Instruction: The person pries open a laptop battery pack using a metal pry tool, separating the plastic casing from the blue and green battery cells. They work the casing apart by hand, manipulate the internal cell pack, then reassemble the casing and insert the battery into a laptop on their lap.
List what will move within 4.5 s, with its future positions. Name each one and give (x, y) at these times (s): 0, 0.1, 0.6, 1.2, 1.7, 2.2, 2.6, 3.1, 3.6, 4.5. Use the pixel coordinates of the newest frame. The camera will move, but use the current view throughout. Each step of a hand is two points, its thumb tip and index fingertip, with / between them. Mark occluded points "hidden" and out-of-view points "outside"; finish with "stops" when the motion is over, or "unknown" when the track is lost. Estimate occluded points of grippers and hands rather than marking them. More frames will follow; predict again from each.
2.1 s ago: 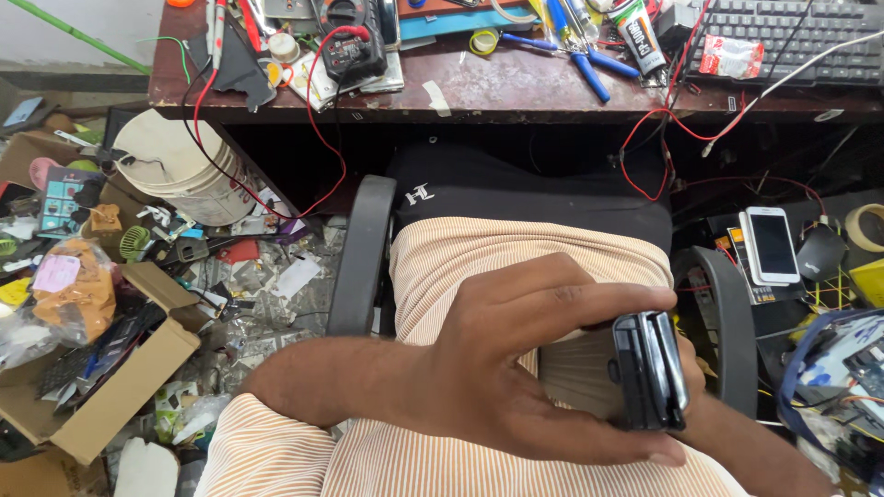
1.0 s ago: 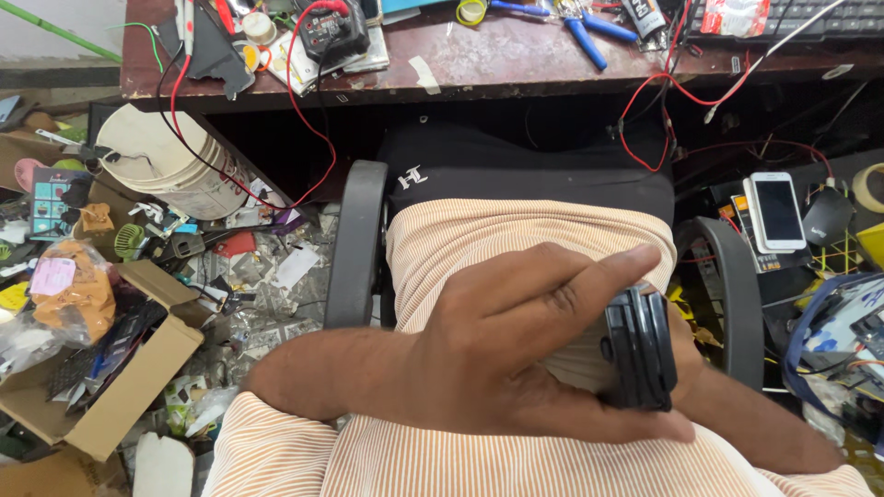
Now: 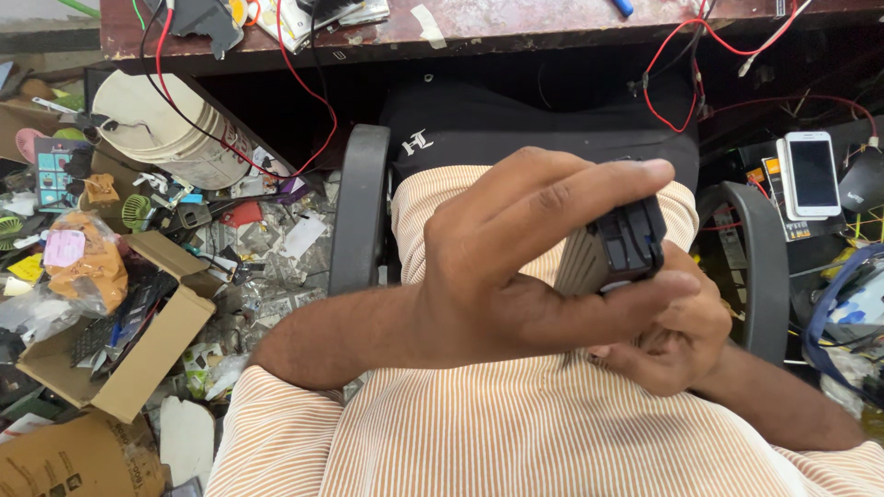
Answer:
black laptop battery case with blue and green cells: (635, 242) (633, 237) (635, 240) (643, 273) (642, 295) (548, 255) (535, 276) (530, 222) (563, 250) (553, 224)
black plastic battery cover: (588, 257) (587, 254) (588, 256) (594, 277) (597, 300) (529, 260) (519, 285) (503, 235) hidden hidden
left hand: (686, 285)/(651, 170) (686, 284)/(649, 158) (681, 298)/(656, 163) (676, 352)/(636, 222) (671, 394)/(653, 247) (549, 299)/(555, 208) (463, 214)/(523, 185) (504, 242)/(531, 176) (551, 256)/(572, 190) (545, 237)/(540, 187)
right hand: (595, 342)/(602, 304) (595, 339)/(604, 303) (592, 338)/(597, 304) (605, 343)/(615, 301) (600, 335)/(603, 299) (580, 336)/(573, 284) (565, 325)/(552, 260) (575, 332)/(568, 263) (583, 339)/(577, 294) (573, 336)/(568, 284)

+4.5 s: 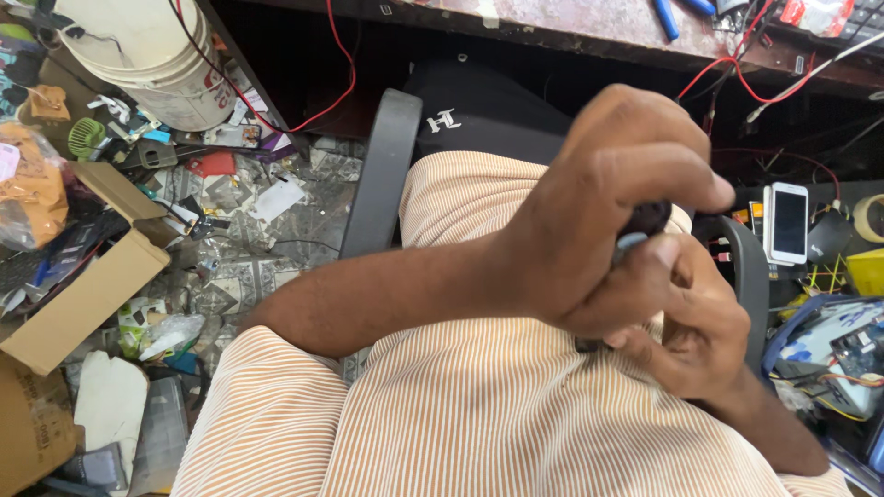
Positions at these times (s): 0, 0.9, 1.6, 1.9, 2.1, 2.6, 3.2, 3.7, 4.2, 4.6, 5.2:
black laptop battery case with blue and green cells: (644, 224) (700, 386) (707, 360) (706, 368) (704, 380) (716, 375) (722, 317) (659, 308) (611, 292) (605, 296) (614, 300)
black plastic battery cover: hidden hidden (693, 382) (691, 391) (678, 394) (690, 389) hidden hidden hidden hidden hidden
left hand: (662, 233)/(711, 178) (729, 424)/(777, 414) (738, 448)/(752, 330) (754, 463)/(747, 348) (745, 473)/(731, 359) (763, 468)/(756, 354) (782, 393)/(777, 303) (661, 318)/(667, 276) (583, 286)/(609, 265) (575, 290)/(601, 272) (595, 314)/(600, 275)
right hand: (616, 339)/(619, 287) (656, 356)/(687, 303) (636, 356)/(656, 304) (642, 374)/(654, 314) (638, 362)/(670, 297) (656, 356)/(697, 295) (673, 337)/(727, 299) (661, 334)/(670, 292) (596, 309)/(626, 282) (592, 316)/(623, 281) (606, 313)/(634, 285)

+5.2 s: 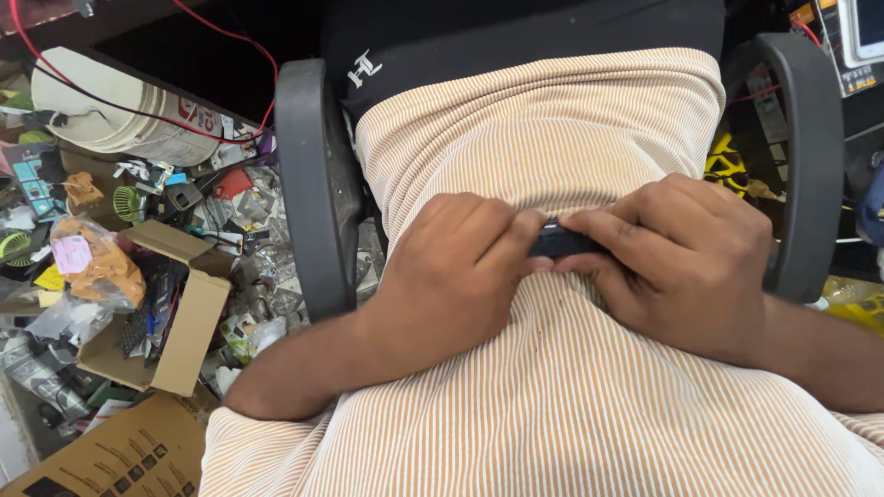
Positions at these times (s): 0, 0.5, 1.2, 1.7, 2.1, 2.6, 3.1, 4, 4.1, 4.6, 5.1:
black laptop battery case with blue and green cells: (561, 243) (587, 249) (600, 238) (609, 236) (602, 237) (608, 243) (584, 243) (590, 241) (604, 237) (612, 239) (624, 221)
black plastic battery cover: hidden (577, 226) hidden hidden (598, 218) (607, 221) (588, 214) (583, 210) (594, 211) (609, 212) (618, 202)
left hand: (539, 268)/(529, 220) (551, 277)/(539, 230) (562, 249)/(563, 215) (556, 239)/(551, 245) (563, 259)/(558, 224) (536, 248)/(550, 212) (549, 246)/(564, 203) (557, 248)/(558, 236) (559, 254)/(562, 228) (599, 271)/(580, 214) (598, 276)/(592, 182)
right hand: (561, 258)/(583, 215) (590, 279)/(613, 213) (585, 274)/(610, 221) (583, 266)/(614, 219) (627, 271)/(651, 209) (634, 269)/(663, 224) (578, 282)/(603, 238) (584, 272)/(613, 216) (610, 272)/(639, 205) (631, 282)/(648, 216) (655, 259)/(707, 151)

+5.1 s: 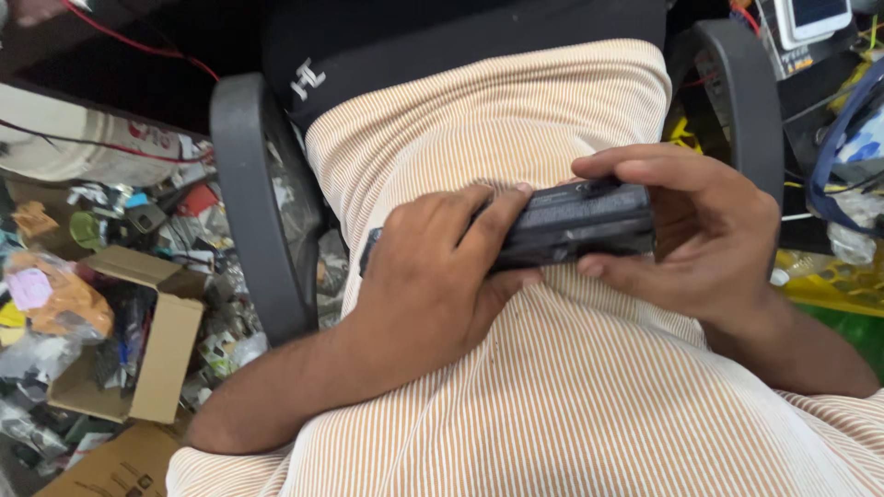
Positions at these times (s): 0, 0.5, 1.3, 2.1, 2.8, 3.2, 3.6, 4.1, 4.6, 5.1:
black laptop battery case with blue and green cells: (552, 228) (740, 286) (676, 355) (690, 363) (698, 385) (691, 384) (678, 403) (640, 347) (607, 235) (617, 114)
black plastic battery cover: (546, 210) (621, 275) (592, 332) (602, 338) (598, 350) (594, 349) (593, 354) (587, 383) (374, 298) (426, 177)
left hand: (536, 282)/(519, 191) (587, 374)/(565, 198) (602, 418)/(604, 258) (613, 419)/(645, 281) (611, 459)/(636, 317) (604, 447)/(629, 311) (611, 462)/(642, 320) (597, 450)/(606, 299) (395, 375)/(346, 190) (396, 137)/(366, 9)
right hand: (586, 263)/(620, 156) (607, 346)/outside (585, 357)/(742, 253) (599, 352)/(737, 250) (633, 380)/(721, 264) (626, 378)/(686, 272) (610, 392)/(684, 304) (617, 396)/(729, 311) (711, 286)/(762, 191) (834, 35)/outside

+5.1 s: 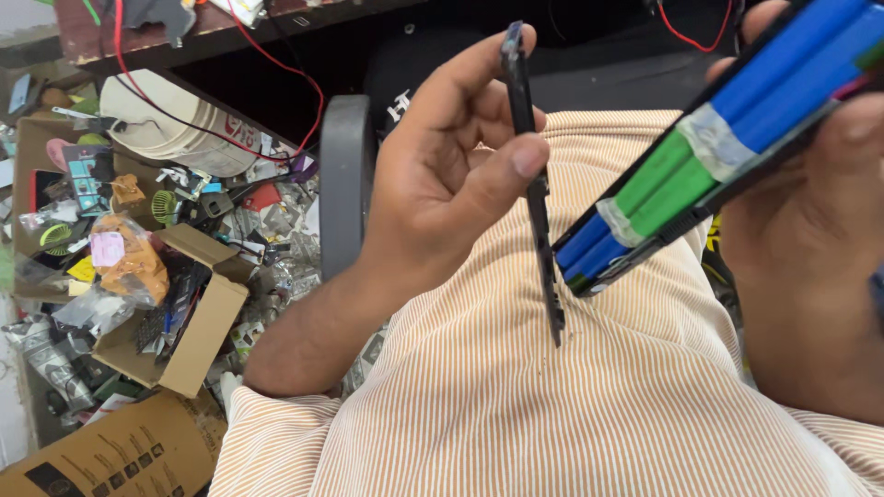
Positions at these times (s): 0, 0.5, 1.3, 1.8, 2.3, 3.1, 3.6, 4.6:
black laptop battery case with blue and green cells: (691, 166) (636, 150) (641, 155) (660, 162) (659, 162) (628, 215) (657, 203) (644, 191)
black plastic battery cover: (533, 186) (461, 158) (484, 140) (491, 140) (539, 186) (545, 244) (578, 258) (703, 235)
left hand: (523, 150)/(512, 56) (366, 89)/(478, 94) (394, 81)/(517, 77) (417, 73)/(524, 31) (517, 170)/(553, 58) (526, 172)/(567, 100) (609, 351)/(603, 185) (608, 400)/(626, 246)
right hand: outside/(854, 37) (604, 202)/(658, 98) (560, 247)/(623, 150) (661, 216)/(618, 157) (724, 189)/(633, 140) (718, 226)/(610, 157) (736, 231)/(641, 148) (734, 263)/(656, 185)

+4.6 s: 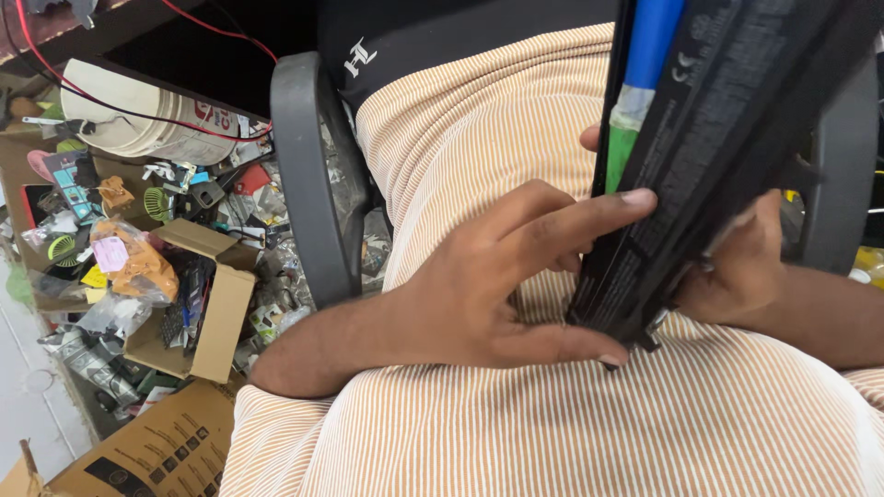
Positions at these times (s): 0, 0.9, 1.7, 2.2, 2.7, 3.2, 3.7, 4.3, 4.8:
black laptop battery case with blue and green cells: (630, 124) (709, 138) (709, 138) (708, 136) (705, 141) (691, 146) (691, 142) (710, 147) (702, 153)
black plastic battery cover: (704, 173) (524, 143) (530, 145) (536, 149) (556, 133) (585, 135) (597, 130) (637, 130) (642, 131)
left hand: (604, 374)/(608, 200) (549, 284)/(534, 117) (556, 284)/(540, 115) (561, 277)/(541, 108) (575, 278)/(552, 103) (589, 273)/(560, 106) (591, 262)/(557, 98) (618, 265)/(603, 88) (620, 263)/(606, 103)
right hand: (746, 203)/(646, 114) (811, 177)/(783, 68) (819, 179)/(808, 85) (802, 189)/(800, 87) (777, 201)/(812, 60) (749, 212)/(817, 58) (740, 222)/(860, 73) (734, 222)/outside (718, 222)/(870, 93)

